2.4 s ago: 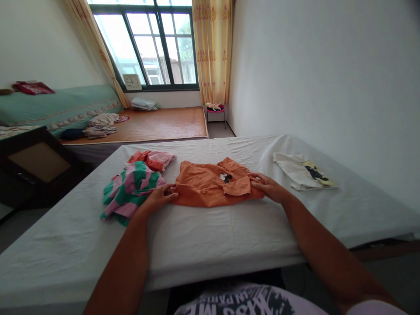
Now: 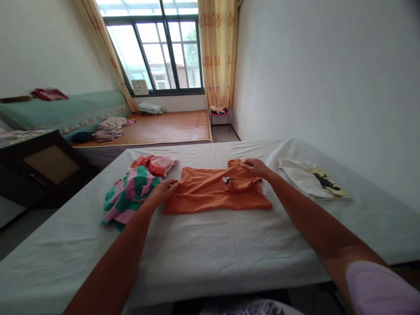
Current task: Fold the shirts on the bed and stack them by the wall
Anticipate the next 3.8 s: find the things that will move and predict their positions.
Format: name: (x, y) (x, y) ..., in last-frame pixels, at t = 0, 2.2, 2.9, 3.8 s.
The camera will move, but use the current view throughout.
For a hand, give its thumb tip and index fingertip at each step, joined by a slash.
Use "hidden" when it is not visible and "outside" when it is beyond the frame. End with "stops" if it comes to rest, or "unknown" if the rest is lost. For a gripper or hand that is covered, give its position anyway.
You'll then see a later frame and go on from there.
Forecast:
left hand: (178, 184)/(179, 183) (187, 172)/(188, 171) (184, 163)/(188, 162) (200, 198)/(203, 188)
right hand: (241, 167)/(242, 170) (240, 170)/(243, 169) (243, 159)/(243, 155) (235, 195)/(232, 184)

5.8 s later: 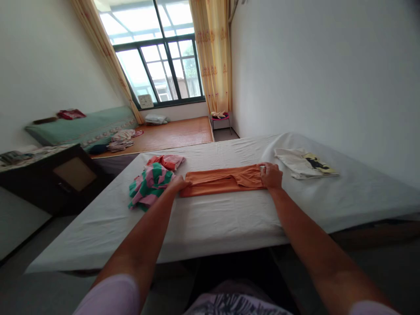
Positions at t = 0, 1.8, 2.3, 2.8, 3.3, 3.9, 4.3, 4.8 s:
orange T-shirt: (223, 180) (244, 176) (258, 148) (301, 160) (306, 161) stops
green and pink striped shirt: (150, 186) (150, 186) (150, 186) (150, 186) (150, 186) (173, 177) (237, 160) (239, 163)
left hand: (192, 183)/(186, 186) (230, 185)/(235, 182) (227, 182)/(230, 177) (227, 183)/(231, 181) (207, 188)/(211, 186) (177, 145)/(178, 153) (200, 154)/(202, 154) (208, 180)/(211, 179)
right hand: (264, 169)/(260, 165) (250, 168)/(253, 167) (265, 145)/(266, 139) (319, 160)/(324, 153) (253, 183)/(250, 176) (256, 181)/(252, 176) (266, 172)/(262, 171) (255, 168)/(256, 164)

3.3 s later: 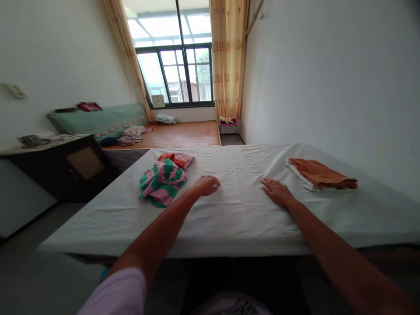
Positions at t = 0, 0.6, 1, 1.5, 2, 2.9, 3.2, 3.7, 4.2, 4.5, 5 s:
green and pink striped shirt: (162, 182) (187, 174) (250, 164) (249, 168) (232, 178) (240, 178) (235, 183) (237, 185) (243, 181) (244, 182) (241, 187)
left hand: (217, 188)/(222, 187) (195, 143)/(194, 151) (214, 154)/(215, 155) (219, 180)/(221, 180) (216, 174)/(216, 172) (205, 170)/(207, 169) (199, 168)/(198, 167) (209, 175)/(208, 166) (223, 189)/(221, 190) (218, 191)/(222, 190) (195, 175)/(194, 172)
right hand: (263, 188)/(260, 182) (266, 187)/(262, 182) (278, 179)/(273, 177) (266, 174)/(267, 171) (230, 187)/(228, 187) (282, 170)/(283, 176) (263, 186)/(261, 187) (258, 188)/(250, 189) (285, 211)/(276, 202) (284, 201)/(274, 196) (284, 175)/(280, 173)

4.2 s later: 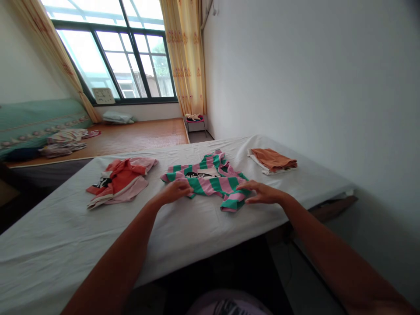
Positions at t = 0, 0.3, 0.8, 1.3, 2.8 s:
green and pink striped shirt: (210, 179) (210, 180) (207, 187) (193, 116) (198, 179)
left hand: (190, 192)/(188, 193) (185, 195)/(189, 193) (153, 183)/(151, 181) (132, 101)/(132, 98) (163, 197)/(166, 196)
right hand: (249, 200)/(241, 193) (247, 191)/(239, 188) (243, 167)/(240, 166) (247, 90)/(241, 96) (236, 175)/(236, 176)

